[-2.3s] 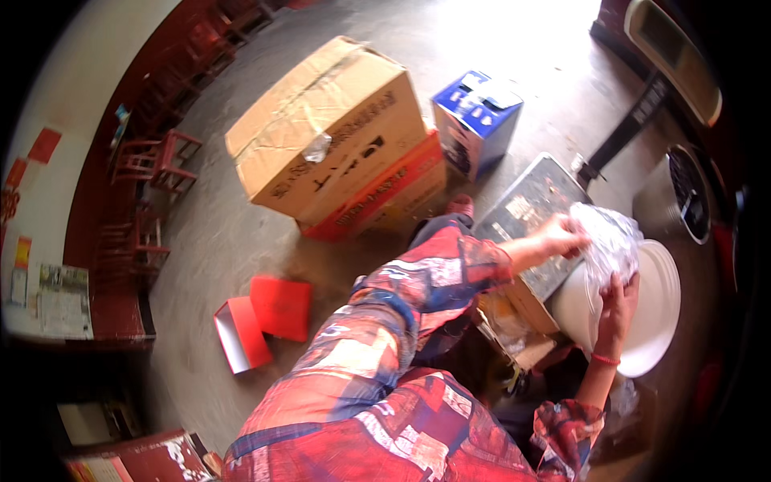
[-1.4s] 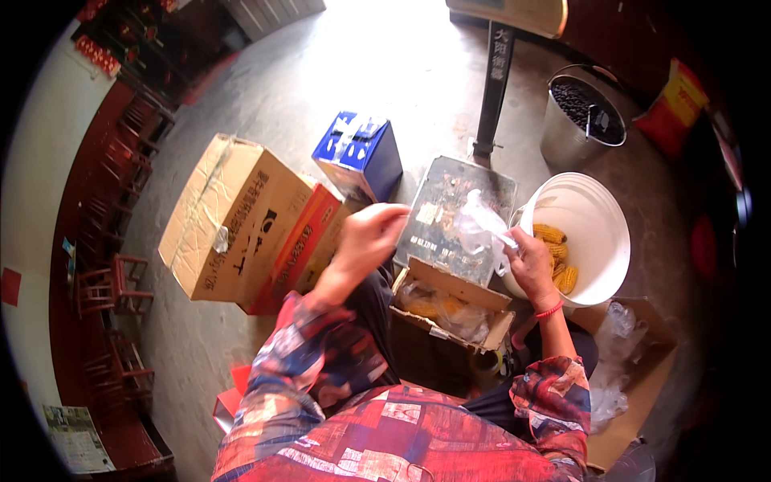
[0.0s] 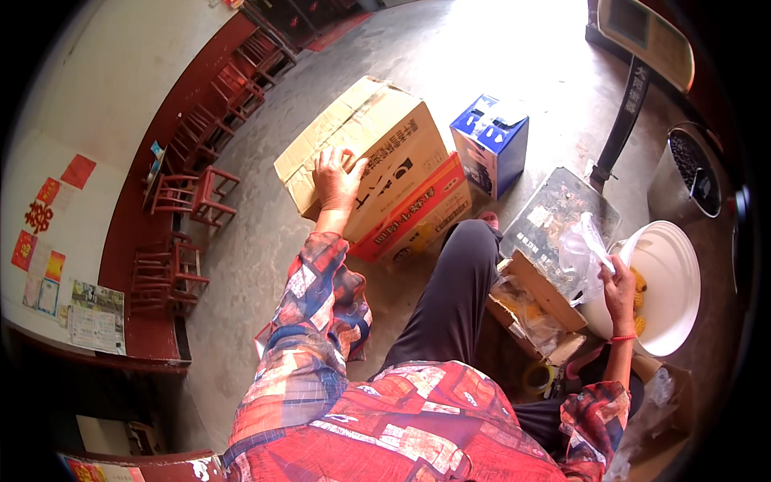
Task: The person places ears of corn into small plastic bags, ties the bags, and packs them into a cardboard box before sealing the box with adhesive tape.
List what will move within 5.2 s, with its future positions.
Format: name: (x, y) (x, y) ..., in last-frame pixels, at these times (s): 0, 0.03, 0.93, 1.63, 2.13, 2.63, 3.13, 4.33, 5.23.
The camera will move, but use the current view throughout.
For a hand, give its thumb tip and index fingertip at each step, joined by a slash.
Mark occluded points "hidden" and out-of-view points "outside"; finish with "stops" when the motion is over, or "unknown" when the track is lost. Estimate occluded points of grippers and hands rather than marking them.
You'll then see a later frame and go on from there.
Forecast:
clear plastic bag: (585, 253) (585, 253) (576, 272) (583, 274) (577, 281) (586, 265) (600, 259) (605, 251) (596, 238)
left hand: (364, 162)/(351, 155) (365, 161)/(351, 154) (528, 217)/(535, 214) (584, 246)/(579, 239) (584, 238)/(581, 232) (581, 225)/(581, 229) (582, 212)/(569, 202) (560, 193)/(567, 192) (574, 238)/(576, 220)
right hand: (603, 267)/(604, 265) (604, 267)/(604, 265) (593, 279)/(597, 280) (614, 268)/(616, 257) (622, 267)/(624, 249) (651, 259)/(638, 249) (637, 266)/(630, 261) (638, 265)/(635, 261) (606, 256)/(603, 249)

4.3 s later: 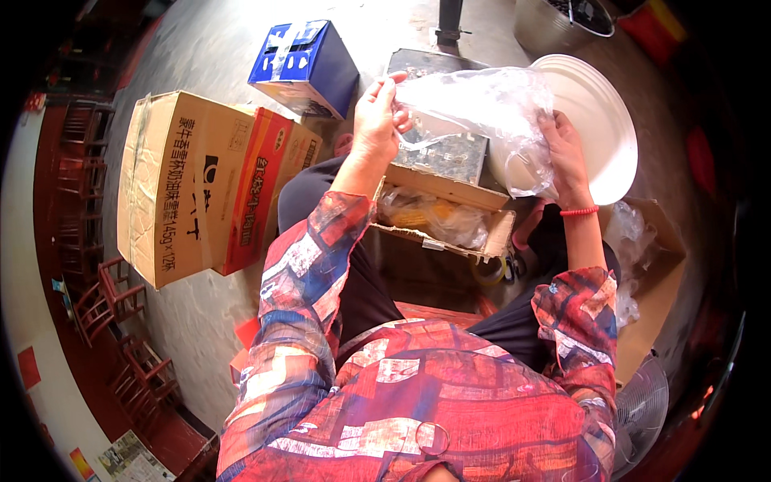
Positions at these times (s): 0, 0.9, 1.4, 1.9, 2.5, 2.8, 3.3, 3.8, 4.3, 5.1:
clear plastic bag: (488, 118) (468, 110) (450, 149) (444, 146) (444, 149) (449, 155) (450, 156) (440, 139) (471, 144) (436, 137)
yellow ear of corn: hidden hidden hidden hidden hidden hidden (572, 120) (460, 155) (461, 144) (440, 139)
left hand: (394, 82)/(404, 76) (438, 123)/(430, 102) (416, 115)/(424, 106) (403, 102)/(404, 110) (416, 126)/(412, 129) (424, 124)/(418, 129) (427, 113)/(422, 111) (440, 121)/(440, 113) (470, 166)/(477, 155) (398, 98)/(406, 102)
right hand: (540, 117)/(533, 111) (492, 124)/(484, 118) (489, 137)/(482, 138) (565, 99)/(558, 99) (534, 140)/(521, 130) (550, 159)/(538, 140) (586, 121)/(580, 138) (473, 144)/(460, 160) (469, 133)/(457, 128) (478, 182)/(463, 170)

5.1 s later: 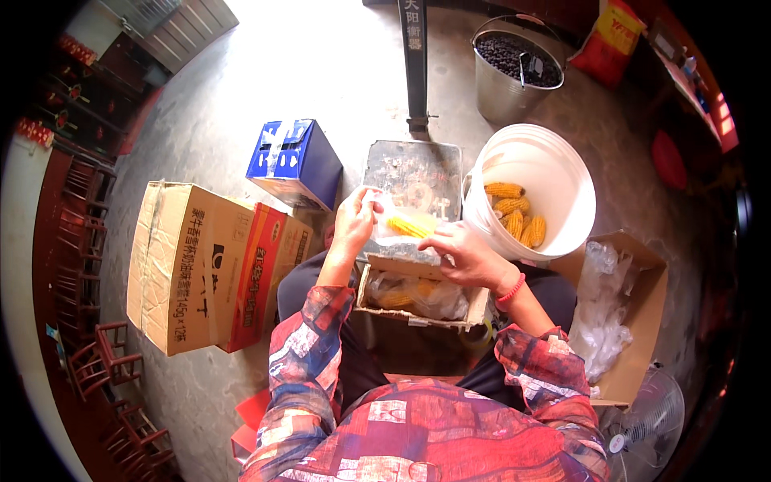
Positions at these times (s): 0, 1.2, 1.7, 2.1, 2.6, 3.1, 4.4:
clear plastic bag: (407, 225) (428, 219) (431, 257) (424, 235) (425, 245) (425, 227) (432, 246)
yellow ear of corn: (411, 227) (422, 230) (425, 264) (418, 246) (419, 255) hidden (425, 258)
left hand: (373, 194)/(380, 196) (422, 207)/(429, 188) (449, 237)/(448, 236) (440, 213)/(444, 225) (447, 222)/(448, 226) (434, 214)/(440, 217) (439, 220)/(431, 216)
right hand: (446, 259)/(432, 251) (468, 208)/(466, 207) (451, 232)/(441, 220) (447, 224)/(442, 217) (450, 219)/(451, 217) (449, 223)/(447, 214) (443, 214)/(440, 217)

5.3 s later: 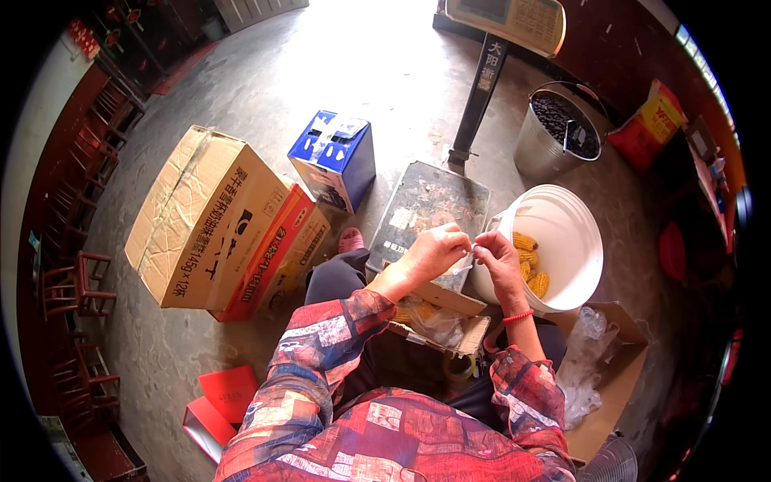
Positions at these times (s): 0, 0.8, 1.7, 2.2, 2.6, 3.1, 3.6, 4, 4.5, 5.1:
clear plastic bag: (457, 264) (456, 264) (451, 276) (458, 264) (461, 267) (461, 273) (448, 232) (439, 223) stops
yellow ear of corn: hidden hidden (444, 281) (452, 276) (455, 278) (455, 281) (440, 241) (437, 229) (432, 236) (432, 235)
left hand: (465, 252)/(467, 248) (465, 254)/(463, 247) (470, 253)/(462, 247) (455, 260)/(473, 226) (460, 272)/(467, 246) (469, 268)/(470, 264) (455, 219)/(457, 221) (440, 213)/(443, 213) (438, 225)/(437, 215) (433, 241)/(414, 197)
right hand: (476, 248)/(477, 242) (469, 251)/(470, 247) (453, 259)/(451, 250) (473, 253)/(467, 253) (482, 253)/(474, 250) (479, 254)/(470, 248) (473, 288)/(469, 282) (468, 304)/(469, 299) stops

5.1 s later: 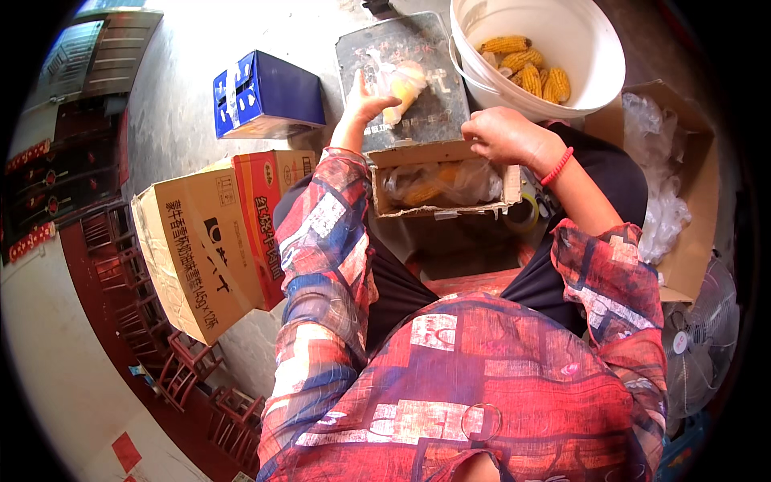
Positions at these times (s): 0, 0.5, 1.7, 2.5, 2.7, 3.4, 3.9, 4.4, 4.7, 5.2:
clear plastic bag: (399, 86) (397, 84) (387, 91) (457, 179) (465, 193) (467, 198) (453, 194) (450, 204) (461, 195) (456, 196)
yellow ear of corn: (400, 95) (402, 88) (405, 101) (451, 196) (463, 198) (455, 199) (450, 199) hidden hidden hidden
left hand: (402, 101)/(357, 72) (405, 112)/(365, 79) (368, 73)/(383, 76) (456, 186)/(457, 191) (451, 202)/(447, 192) (473, 205)/(465, 195) (434, 196)/(426, 194) (468, 213)/(470, 207) (457, 206)/(448, 204) (450, 202)/(447, 190)
right hand: (479, 147)/(476, 140) (481, 144)/(479, 139) (484, 128)/(479, 121) (483, 130)/(478, 122) (482, 128)/(475, 121) (479, 133)/(474, 126) (479, 133)/(474, 126) (478, 132)/(472, 126) (479, 135)/(475, 130) (472, 134)/(462, 117)

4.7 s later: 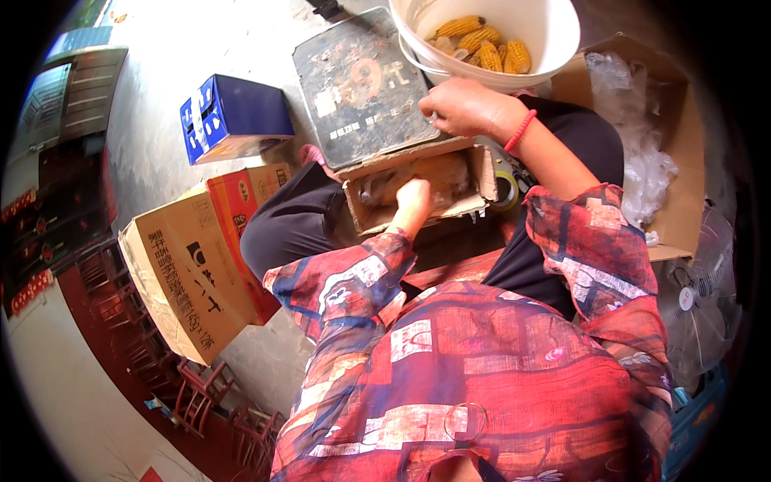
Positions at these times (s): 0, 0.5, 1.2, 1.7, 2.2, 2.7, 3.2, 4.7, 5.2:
clear plastic bag: hidden hidden hidden (657, 165) (709, 176) (427, 98) (370, 114) (340, 106) (330, 114)
left hand: (435, 194)/(427, 194) (428, 192)/(424, 181) (356, 156)/(357, 143) (365, 159)/(366, 147) (388, 134)/(389, 123) (386, 128)/(361, 72) (306, 98)/(317, 91) (298, 91)/(298, 92) (305, 99)/(303, 103)
right hand: (441, 119)/(437, 115) (434, 120)/(422, 105) (643, 142)/(641, 130) (676, 185)/(678, 178) unknown

